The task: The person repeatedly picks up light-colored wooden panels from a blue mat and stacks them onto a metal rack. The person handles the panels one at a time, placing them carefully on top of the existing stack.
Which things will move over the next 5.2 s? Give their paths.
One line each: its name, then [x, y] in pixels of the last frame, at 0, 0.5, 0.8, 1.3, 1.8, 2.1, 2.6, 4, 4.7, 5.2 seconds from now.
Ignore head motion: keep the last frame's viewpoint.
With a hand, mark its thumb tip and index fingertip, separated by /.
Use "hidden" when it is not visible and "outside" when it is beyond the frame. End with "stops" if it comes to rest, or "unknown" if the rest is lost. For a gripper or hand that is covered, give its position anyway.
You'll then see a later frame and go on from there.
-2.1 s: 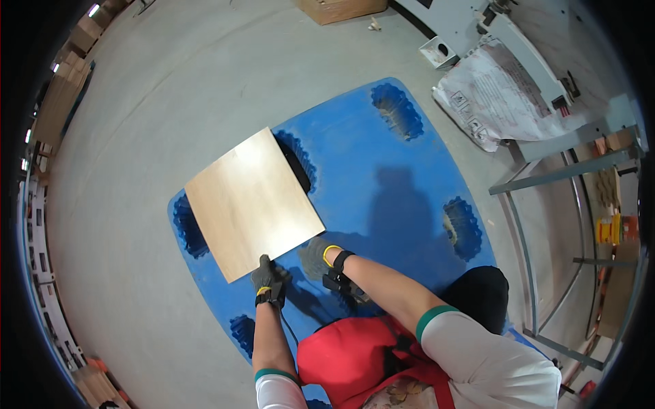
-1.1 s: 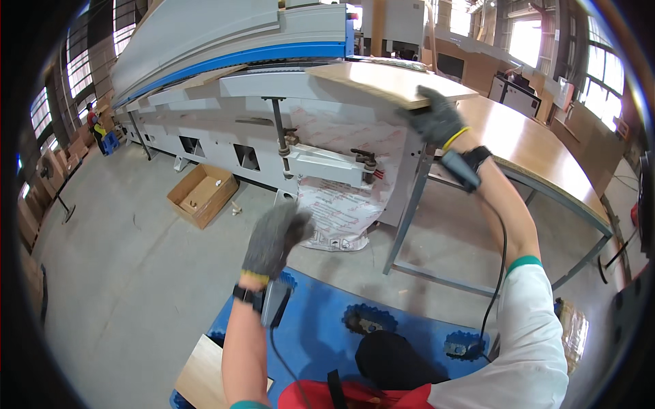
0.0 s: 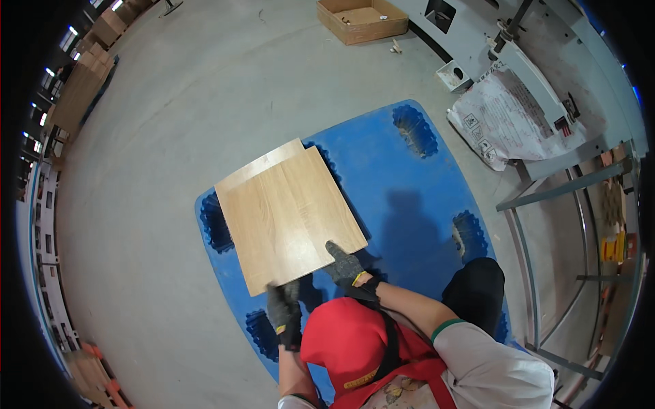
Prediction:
light wooden panel: [290, 217] [279, 215] [277, 211] [283, 211] [289, 201] [289, 201] [289, 201] hidden hidden hidden
light wooden panel: hidden hidden hidden hidden hidden hidden [499, 148] [270, 214] stops
left hand: [261, 291]/[272, 281] [287, 278]/[278, 280] [284, 276]/[274, 276] [289, 280]/[283, 279] [376, 183]/[375, 181] [586, 105]/[581, 99] [420, 205]/[416, 191] [285, 274]/[275, 268] [393, 185]/[394, 174] [613, 143]/[602, 140]
right hand: [322, 257]/[321, 249] [318, 245]/[313, 251] [306, 256]/[309, 253] [340, 242]/[345, 240] unknown

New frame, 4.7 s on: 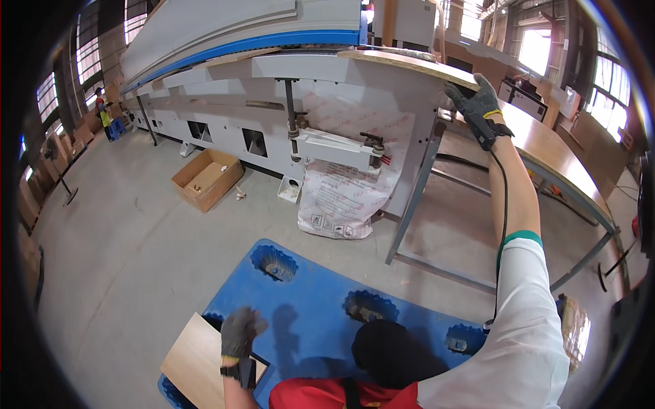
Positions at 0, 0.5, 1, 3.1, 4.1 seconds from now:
light wooden panel: [414, 64] [372, 136] [229, 344] [205, 367] [205, 367]
light wooden panel: hidden hidden hidden [425, 58] [335, 229]
left hand: [249, 320]/[247, 312] [355, 166]/[361, 165] [222, 388]/[229, 377] [209, 394]/[193, 400] [292, 296]/[296, 286]
right hand: [461, 77]/[460, 80] [392, 174]/[368, 190] [291, 318]/[288, 312] [412, 165]/[403, 156] [429, 226]/[414, 220]

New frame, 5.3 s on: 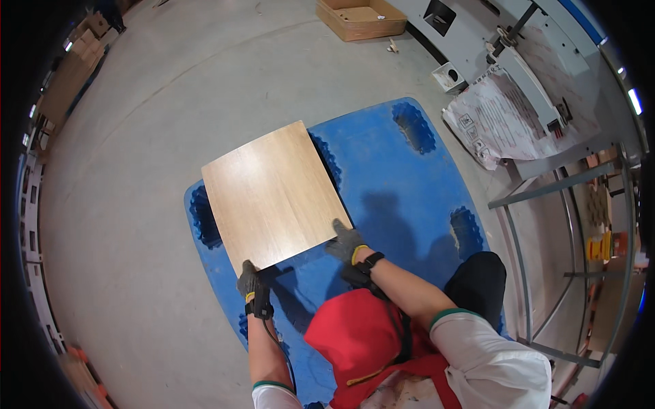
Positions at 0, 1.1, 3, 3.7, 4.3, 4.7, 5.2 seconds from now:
light wooden panel: hidden hidden [290, 197] [315, 200] [315, 200] [315, 200] hidden
light wooden panel: hidden hidden hidden hidden [537, 158] [297, 210] [274, 197]
left hand: [252, 263]/[249, 268] [251, 221]/[222, 213] [280, 262]/[265, 249] [551, 120]/[551, 129] [458, 198]/[460, 188] [253, 256]/[242, 253] [234, 239]/[227, 233]
right hand: [335, 223]/[335, 234] [619, 164]/[608, 143] [530, 171]/[518, 147] unknown

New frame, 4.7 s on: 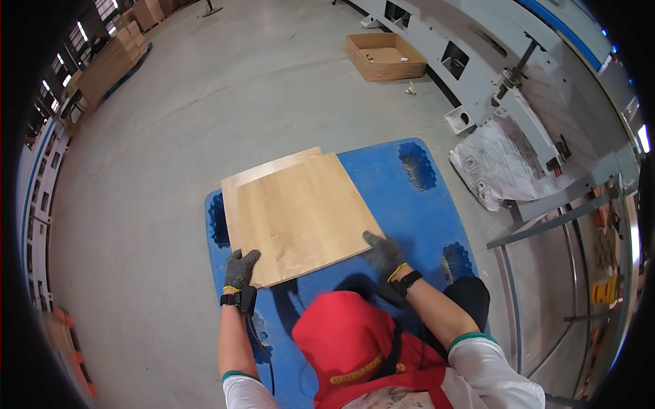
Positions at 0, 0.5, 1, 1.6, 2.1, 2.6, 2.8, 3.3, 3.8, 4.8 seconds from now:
light wooden panel: [305, 218] [289, 207] [290, 205] [302, 209] [302, 209] [302, 209] [302, 209] hidden hidden hidden
light wooden panel: hidden hidden [629, 126] hidden [621, 189] [375, 197] [301, 234] [282, 207] [289, 206] [289, 206]
left hand: [260, 251]/[251, 249] [248, 236]/[242, 231] [242, 232]/[241, 234] [380, 147]/[369, 134] [601, 228]/[605, 220] [275, 259]/[308, 239] [265, 295]/[274, 289] [253, 265]/[252, 268] [255, 227]/[243, 225] [510, 234]/[511, 215]
right hand: [367, 238]/[369, 225] [341, 227]/[354, 213] [332, 219]/[346, 216] unknown

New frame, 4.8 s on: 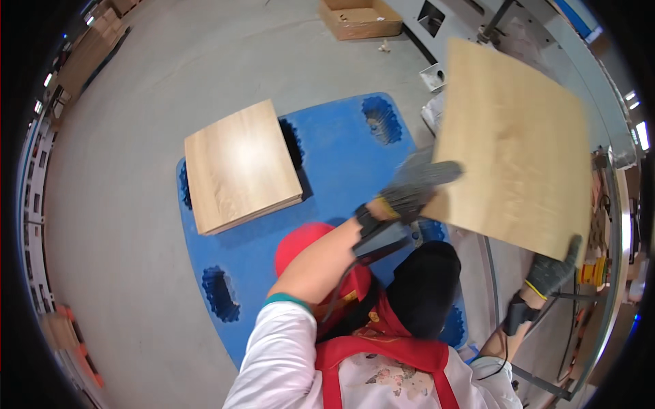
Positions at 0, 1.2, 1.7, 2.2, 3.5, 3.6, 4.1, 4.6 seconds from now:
light wooden panel: [514, 151] [241, 159] [249, 160] [252, 159] [252, 159] hidden hidden hidden
light wooden panel: hidden hidden hidden [625, 108] [250, 175] [250, 171] [240, 161] [244, 161]
left hand: [451, 175]/[457, 156] [212, 211]/[206, 211] [219, 201]/[222, 202] [188, 176]/[178, 175] [225, 242]/[225, 234] [234, 244]/[228, 237] [219, 222]/[215, 223] [208, 218]/[203, 218]
right hand: [575, 234]/[570, 217] [298, 173]/[310, 160] [312, 181]/[312, 169] [622, 164]/[613, 144] [297, 205]/[292, 206] [295, 209]/[291, 210] [283, 199]/[287, 199] [286, 175]/[303, 171]

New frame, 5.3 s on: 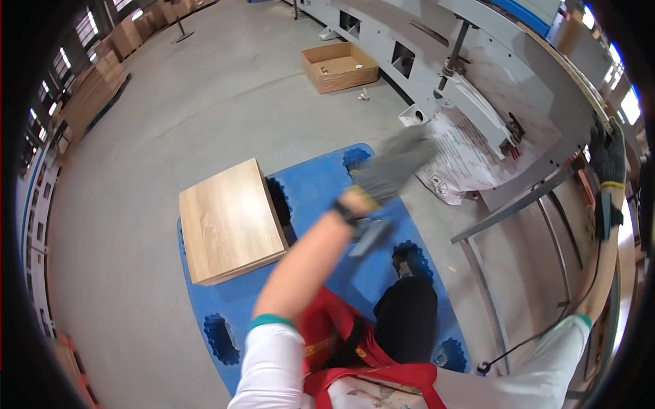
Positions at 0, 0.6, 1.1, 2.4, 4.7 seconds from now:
light wooden panel: [585, 90] [429, 163] [242, 238] [232, 225] [234, 173]
left hand: [393, 167]/[393, 147] [361, 213]/[365, 199] [215, 293]/[221, 291] [196, 268]/[202, 271] [224, 295]/[222, 292]
right hand: [597, 130]/[599, 117] [502, 225]/[490, 214] [277, 266]/[275, 264] [294, 255]/[286, 240] [282, 267]/[278, 267]

